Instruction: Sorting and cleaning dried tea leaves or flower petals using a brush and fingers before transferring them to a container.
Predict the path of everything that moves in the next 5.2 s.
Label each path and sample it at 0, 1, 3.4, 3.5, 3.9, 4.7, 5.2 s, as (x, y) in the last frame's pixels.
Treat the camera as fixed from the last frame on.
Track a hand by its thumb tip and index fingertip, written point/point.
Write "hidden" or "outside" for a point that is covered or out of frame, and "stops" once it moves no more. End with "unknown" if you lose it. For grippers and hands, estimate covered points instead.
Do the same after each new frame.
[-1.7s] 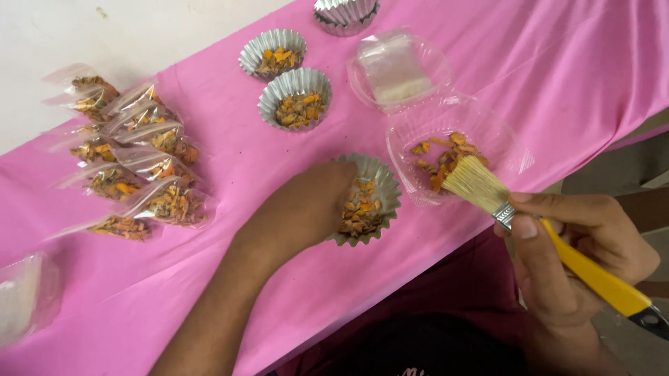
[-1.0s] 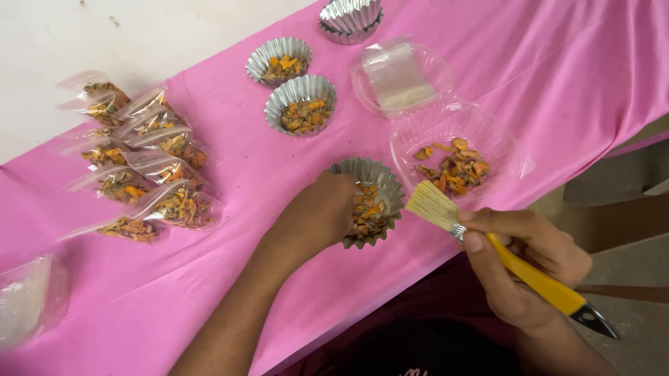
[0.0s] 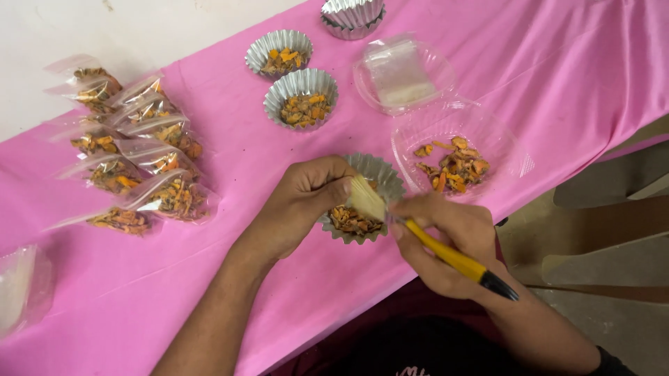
yellow-handled paintbrush: (423, 236) (389, 193) hidden (506, 331) (424, 225) (424, 220) (408, 197)
small dried orange piece: hidden hidden hidden hidden (348, 187) (361, 182) (366, 188)
left hand: (355, 185)/(359, 195) (351, 177)/(358, 184) (333, 212)/(342, 218) (334, 204)/(348, 216) (352, 183)/(361, 197) (359, 183)/(363, 197) (361, 191)/(355, 203)
right hand: (406, 223)/(407, 213) (356, 181)/(358, 176) unknown

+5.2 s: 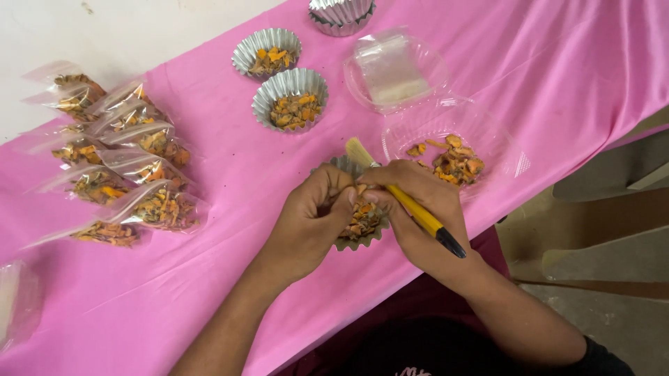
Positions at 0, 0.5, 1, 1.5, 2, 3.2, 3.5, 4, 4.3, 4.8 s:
yellow-handled paintbrush: (403, 198) (405, 214) (456, 255) (569, 269) (590, 272) (545, 273) (493, 246) (428, 227) (414, 245) (404, 207)
small dried orange piece: (360, 189) (363, 204) (368, 196) hidden hidden hidden hidden hidden hidden hidden
small dried orange piece: hidden hidden hidden hidden hidden hidden hidden (350, 183) (351, 187) (359, 196)
left hand: (354, 192)/(349, 205) (358, 203)/(369, 207) (363, 208)/(360, 218) (448, 153)/(441, 152) (376, 162)/(373, 178) (330, 224)/(340, 228) (347, 202)/(352, 213) (349, 184)/(350, 197) (351, 186)/(347, 204) (360, 196)/(357, 212)
right hand: (369, 191)/(360, 187) (369, 193)/(375, 210) (426, 238)/(418, 227) (538, 249)/(542, 228) (570, 260)/(561, 234) (511, 254)/(516, 241) (464, 229)/(464, 213) (404, 211)/(403, 207) (383, 230)/(379, 232) (364, 200)/(362, 187)

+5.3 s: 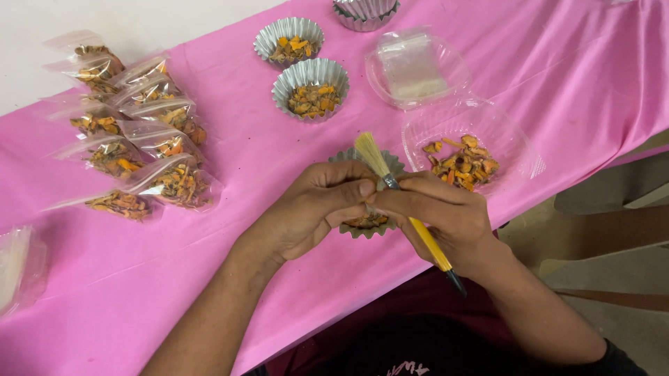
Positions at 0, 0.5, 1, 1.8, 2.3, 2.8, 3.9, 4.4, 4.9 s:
yellow-handled paintbrush: (410, 214) (449, 235) (414, 225) (444, 236) (490, 235) (621, 236) (408, 192) (401, 179) (419, 223)
small dried orange piece: (372, 192) (366, 167) (366, 165) (367, 162) (400, 154) hidden hidden hidden hidden
small dried orange piece: hidden hidden hidden hidden hidden hidden (364, 176) (358, 173) (351, 160)
left hand: (373, 187)/(374, 193) (362, 160)/(357, 179) (352, 169)/(364, 159) (357, 161)/(367, 166) (393, 149)/(398, 162) (410, 133)/(419, 139) (366, 181)/(351, 195) (356, 174)/(351, 188) (348, 158)/(341, 177)
right hand: (386, 213)/(376, 198) (425, 216)/(436, 201) (390, 215)/(395, 196) (415, 220)/(418, 210) (456, 218)/(461, 208) (600, 210)/(606, 210) (377, 183)/(365, 171) (364, 175)/(366, 172) (395, 214)/(382, 202)

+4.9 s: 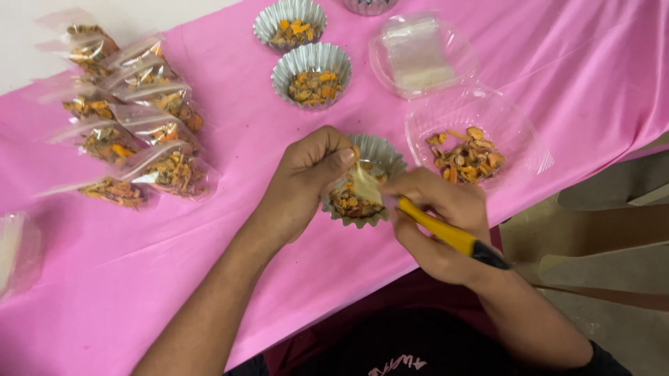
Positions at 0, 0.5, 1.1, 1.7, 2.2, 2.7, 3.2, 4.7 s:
yellow-handled paintbrush: (423, 219) (430, 206) (400, 171) (431, 195) (461, 217) (482, 221) (488, 223) (609, 217)
fluted metal tart mold: (362, 181) (362, 181) (362, 181) (362, 181) (362, 181) (356, 174) (354, 170) (343, 167)
left hand: (352, 150)/(343, 169) (359, 155)/(352, 173) (349, 151)/(358, 159) (353, 167)/(348, 164) (343, 173)/(334, 169) (325, 205)/(338, 213) (360, 203)/(364, 211) (449, 141)/(449, 149)
right hand: (398, 210)/(386, 197) (400, 193)/(395, 183) (375, 155)/(374, 162) (406, 179)/(394, 188) (432, 199)/(438, 186) (452, 210)/(458, 199) (458, 212)/(457, 201) (570, 216)/(574, 191)

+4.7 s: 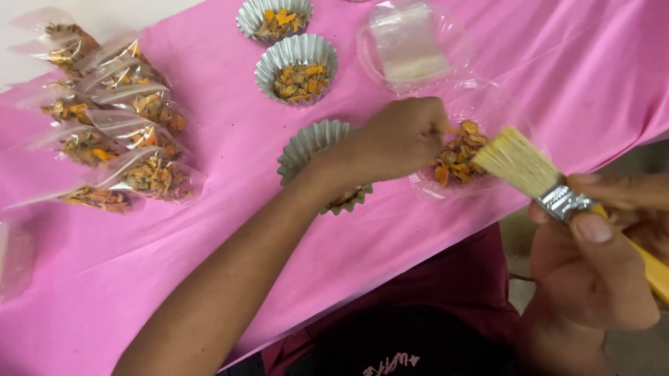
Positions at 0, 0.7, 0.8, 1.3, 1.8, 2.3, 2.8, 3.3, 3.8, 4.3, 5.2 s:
yellow-handled paintbrush: (604, 225) (368, 198) (362, 211) (411, 210) (389, 232) (410, 209) (542, 222) (450, 210) (373, 225) (386, 225) (432, 221)
fluted metal tart mold: (326, 167) (324, 167) (325, 170) (327, 173) (327, 173) (327, 173) (327, 173) (327, 173) (319, 205) (323, 204) (326, 205)
left hand: (437, 138)/(437, 146) (303, 193)/(307, 210) (317, 194)/(312, 214) (323, 157)/(299, 178) (320, 156)/(315, 176) (316, 149)/(320, 176) (414, 134)/(400, 155) (306, 153)/(301, 139) (293, 199)/(305, 178) (312, 212)/(310, 221) (320, 185)/(306, 203)
right hand: (561, 223)/(567, 194) (385, 224)/(333, 191) (346, 214)/(328, 197) (388, 200)/(417, 154) (362, 221)/(352, 208) (395, 191)/(392, 184) (540, 206)/(537, 184) (436, 195)/(445, 177) (364, 210)/(351, 201) (376, 208)/(365, 201) (425, 205)/(434, 169)

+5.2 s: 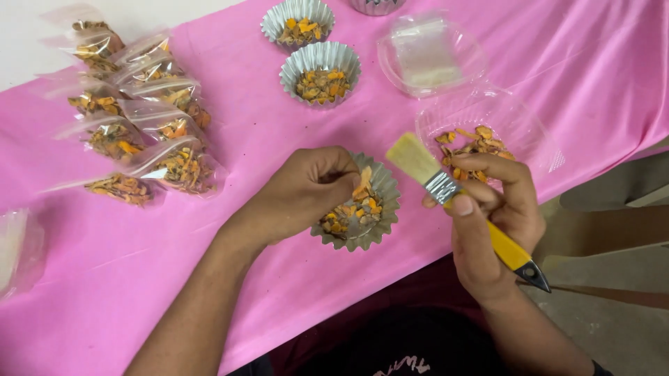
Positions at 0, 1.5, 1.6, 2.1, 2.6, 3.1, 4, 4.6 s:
yellow-handled paintbrush: (467, 212) (461, 187) (443, 195) (608, 246) (603, 232) (464, 235) (480, 209) (602, 234)
long dried orange slice: (363, 184) (367, 158) (372, 156) (491, 154) hidden hidden hidden hidden
left hand: (353, 179)/(342, 195) (356, 156)/(357, 172) (360, 156)/(357, 176) (485, 171)/(473, 185) (339, 230)/(342, 239) (342, 200)/(340, 215) (368, 185)/(361, 200) (472, 156)/(462, 164)
right hand: (462, 196)/(468, 164) (453, 194)/(444, 173) (444, 194)/(435, 171) (605, 230)/(593, 220) (619, 237)/(606, 229) (451, 218)/(453, 200) (463, 206)/(449, 189) (600, 229)/(579, 201)

